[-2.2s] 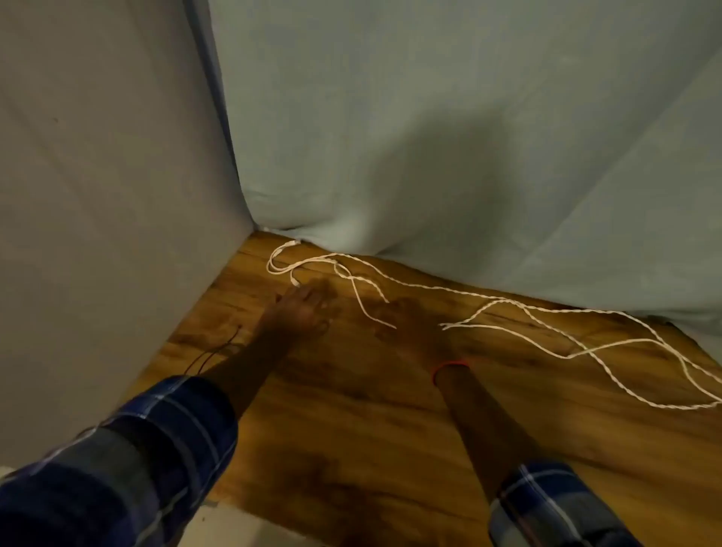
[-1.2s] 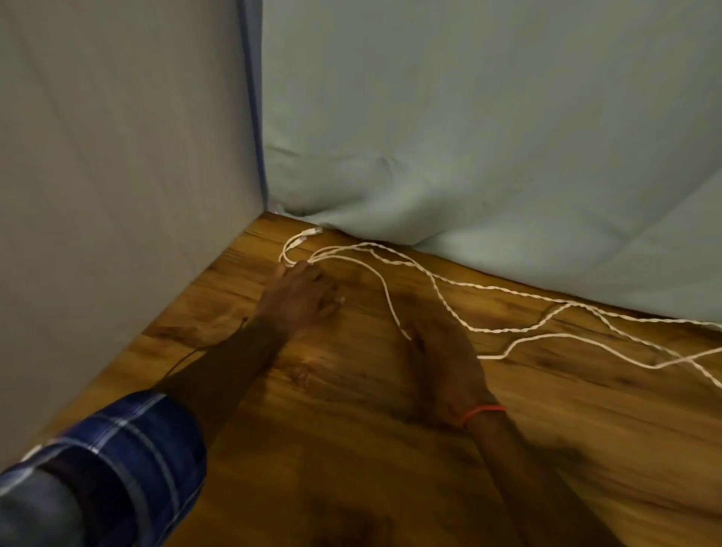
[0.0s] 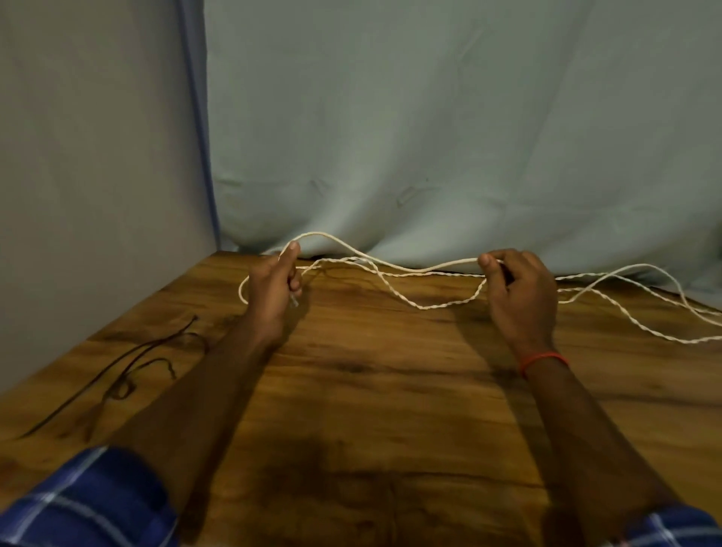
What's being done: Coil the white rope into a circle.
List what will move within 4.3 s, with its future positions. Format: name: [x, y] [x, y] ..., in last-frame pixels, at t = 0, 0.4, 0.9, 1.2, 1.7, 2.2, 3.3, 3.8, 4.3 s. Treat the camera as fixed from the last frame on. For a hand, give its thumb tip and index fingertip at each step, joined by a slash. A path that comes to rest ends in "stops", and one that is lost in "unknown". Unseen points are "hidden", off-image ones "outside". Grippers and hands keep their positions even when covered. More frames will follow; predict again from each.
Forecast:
smooth white cable (rope): [417, 271] [403, 296] [394, 275] [413, 251] [384, 226] [368, 281] [423, 274] [381, 214] [380, 222]
left hand: [296, 245]/[296, 273] [316, 241]/[335, 256] [381, 264]/[398, 281] [401, 269]/[407, 310] [317, 230]/[325, 253] [316, 229]/[330, 248] [402, 284]/[394, 303] [330, 225]/[346, 244] [395, 271]/[399, 277]
right hand: [489, 254]/[486, 260] [447, 277]/[450, 280] [412, 275]/[408, 271] [442, 245]/[446, 249] [439, 280]/[435, 279] [383, 329]/[383, 318] [451, 261]/[449, 249] [434, 278]/[429, 247] [375, 333]/[369, 315]

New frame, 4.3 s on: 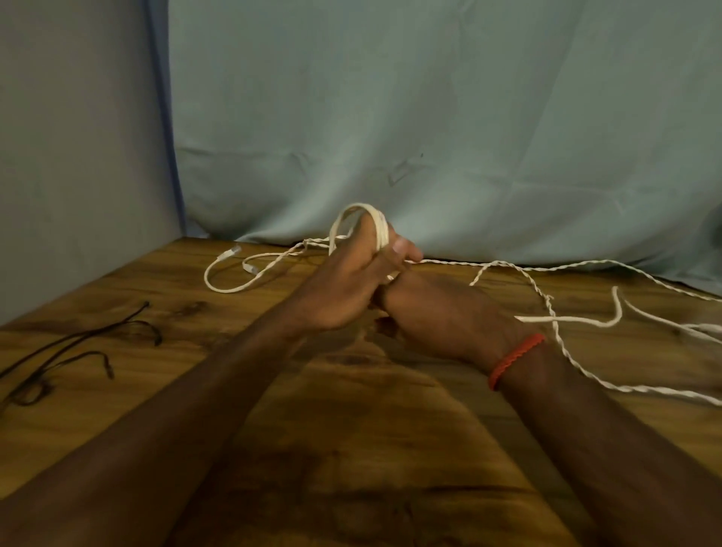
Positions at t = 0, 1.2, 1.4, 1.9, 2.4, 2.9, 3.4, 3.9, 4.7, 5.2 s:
smooth white cable (rope): [367, 211] [393, 252] [357, 250] [348, 204] [353, 225] [324, 213] [321, 201] [332, 215] [315, 243] [349, 232]
left hand: [401, 235]/[402, 248] [375, 213]/[364, 241] [358, 191]/[367, 218] [386, 232]/[387, 203] [396, 236]/[370, 256] [350, 204]/[351, 241] [289, 180]/[282, 215] [292, 188]/[298, 224] [302, 187]/[323, 211] [371, 230]/[368, 264]
right hand: [373, 317]/[365, 295] [429, 245]/[437, 265] [399, 290]/[411, 296] [384, 293]/[368, 284] [451, 263]/[435, 252] [523, 214]/[515, 225] [516, 233]/[531, 254] [543, 187]/[537, 224] [426, 302]/[418, 291] [422, 310]/[416, 298]

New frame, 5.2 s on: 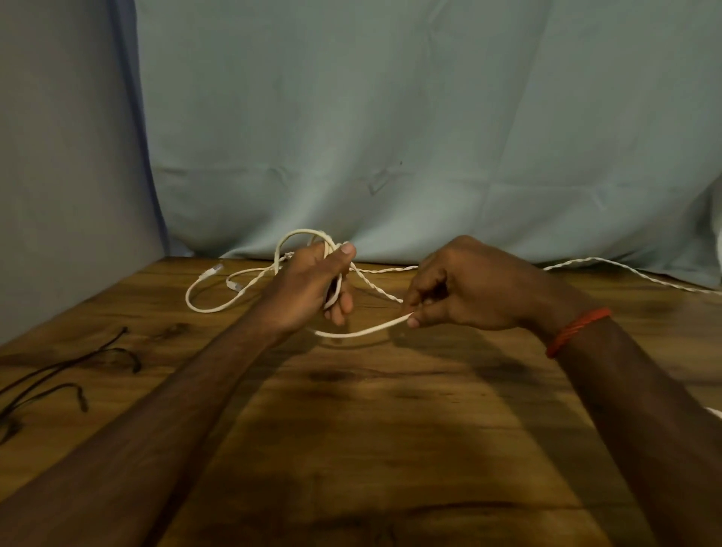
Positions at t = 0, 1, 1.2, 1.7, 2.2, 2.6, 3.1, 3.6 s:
smooth white cable (rope): [325, 246] [384, 300] [377, 301] [370, 301] [377, 294] [382, 292] [376, 302] [375, 297]
left hand: [348, 243]/[348, 276] [366, 255]/[338, 285] [362, 247]/[333, 276] [356, 235]/[343, 271] [367, 245]/[360, 280] [364, 242]/[369, 281] [363, 246]/[364, 284] [361, 240]/[367, 278]
right hand: [403, 321]/[397, 309] [387, 229]/[395, 257] [386, 225]/[388, 250] [362, 255]/[362, 250] [386, 260]/[383, 254] [394, 220]/[387, 251] [391, 235]/[377, 273] [391, 229]/[389, 268]

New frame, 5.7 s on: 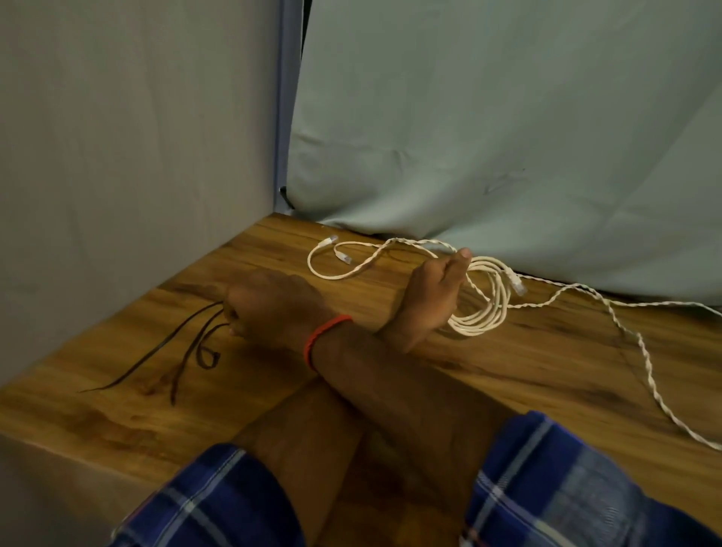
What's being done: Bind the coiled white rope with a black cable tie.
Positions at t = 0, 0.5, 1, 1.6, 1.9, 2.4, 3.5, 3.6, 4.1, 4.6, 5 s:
smooth white cable (rope): [485, 295] [478, 303] [470, 311] [465, 299] [463, 297] [461, 307] [482, 321] [484, 322] [485, 305] [479, 304] [477, 299]
black cable tie: hidden [399, 253] [492, 272] [489, 266] [490, 266] [487, 266] [504, 274] [511, 275] [575, 225] [519, 256] [526, 244]

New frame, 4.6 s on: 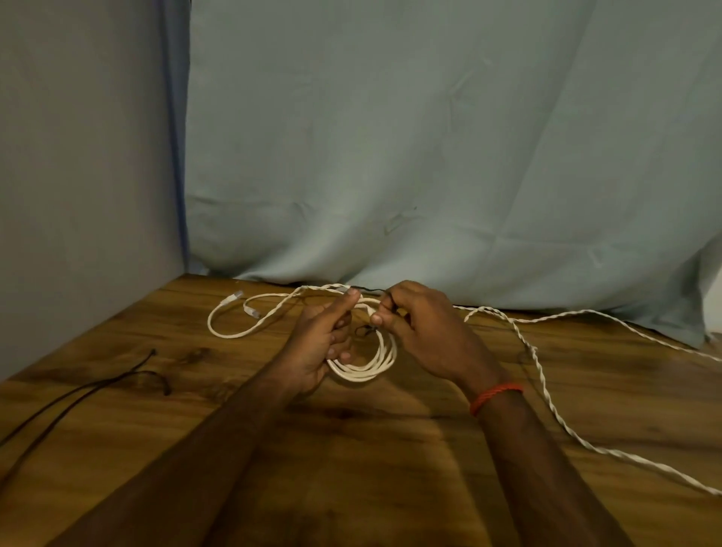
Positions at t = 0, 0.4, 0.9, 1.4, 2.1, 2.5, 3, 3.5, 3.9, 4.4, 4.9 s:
smooth white cable (rope): [365, 344] [363, 339] [366, 341] [364, 347] [354, 360] [353, 358] [351, 338] [352, 346] [368, 362] [364, 354] [362, 354]
black cable tie: [378, 293] [381, 281] [395, 271] [385, 274] [349, 316] [363, 308] [374, 299] [350, 292] [355, 297] [365, 296] [363, 289]
left hand: [357, 292]/[344, 320] [348, 282]/[341, 318] [358, 283]/[361, 322] [352, 293]/[355, 323] [345, 291]/[356, 314] [345, 292]/[361, 304] [347, 297]/[357, 312] [331, 297]/[346, 303] [354, 294]/[361, 303] [359, 290]/[362, 298] [347, 286]/[366, 295]
right hand: [373, 314]/[385, 319] [373, 298]/[376, 312] [389, 278]/[387, 296] [378, 285]/[378, 300] [359, 324]/[360, 309] [354, 321]/[367, 328] [361, 306]/[379, 316] [353, 306]/[352, 303] [363, 303]/[361, 294] [375, 298]/[367, 293] [374, 295]/[369, 294]

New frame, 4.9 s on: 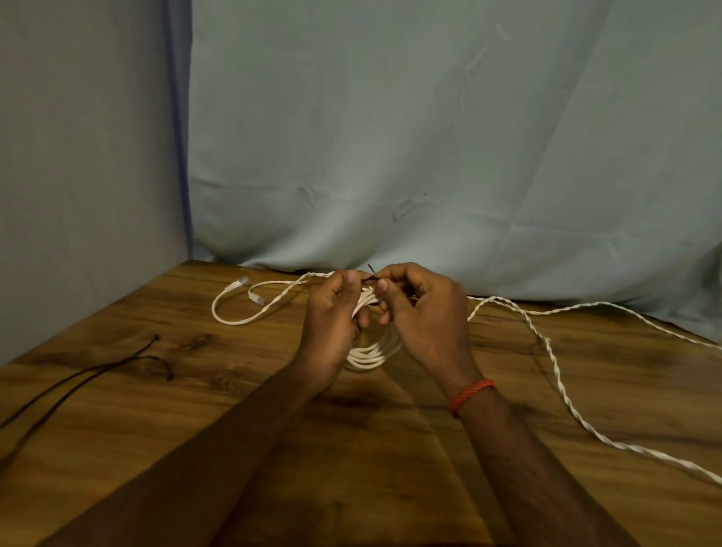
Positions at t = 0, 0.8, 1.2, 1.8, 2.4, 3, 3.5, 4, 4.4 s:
smooth white cable (rope): [370, 342] [379, 346] [379, 347] [376, 337] [381, 334] [376, 339] [374, 338] [361, 337] [360, 353]
black cable tie: [372, 275] [378, 284] [382, 277] [366, 277] [373, 275] [385, 299] [368, 284] [362, 328] [354, 320]
left hand: [355, 272]/[375, 281] [370, 282]/[382, 290] [382, 286]/[387, 299] [361, 277]/[370, 289] [363, 275]/[375, 282] [357, 274]/[368, 283] [355, 277]/[367, 287] [345, 278]/[360, 287] [351, 281]/[364, 282]
right hand: [383, 281]/[378, 280] [392, 280]/[385, 284] [393, 276]/[389, 279] [412, 283]/[404, 271] [409, 294]/[398, 289] [399, 323]/[373, 309] [401, 287]/[390, 278] [365, 324]/[355, 311] [349, 336]/[343, 323]

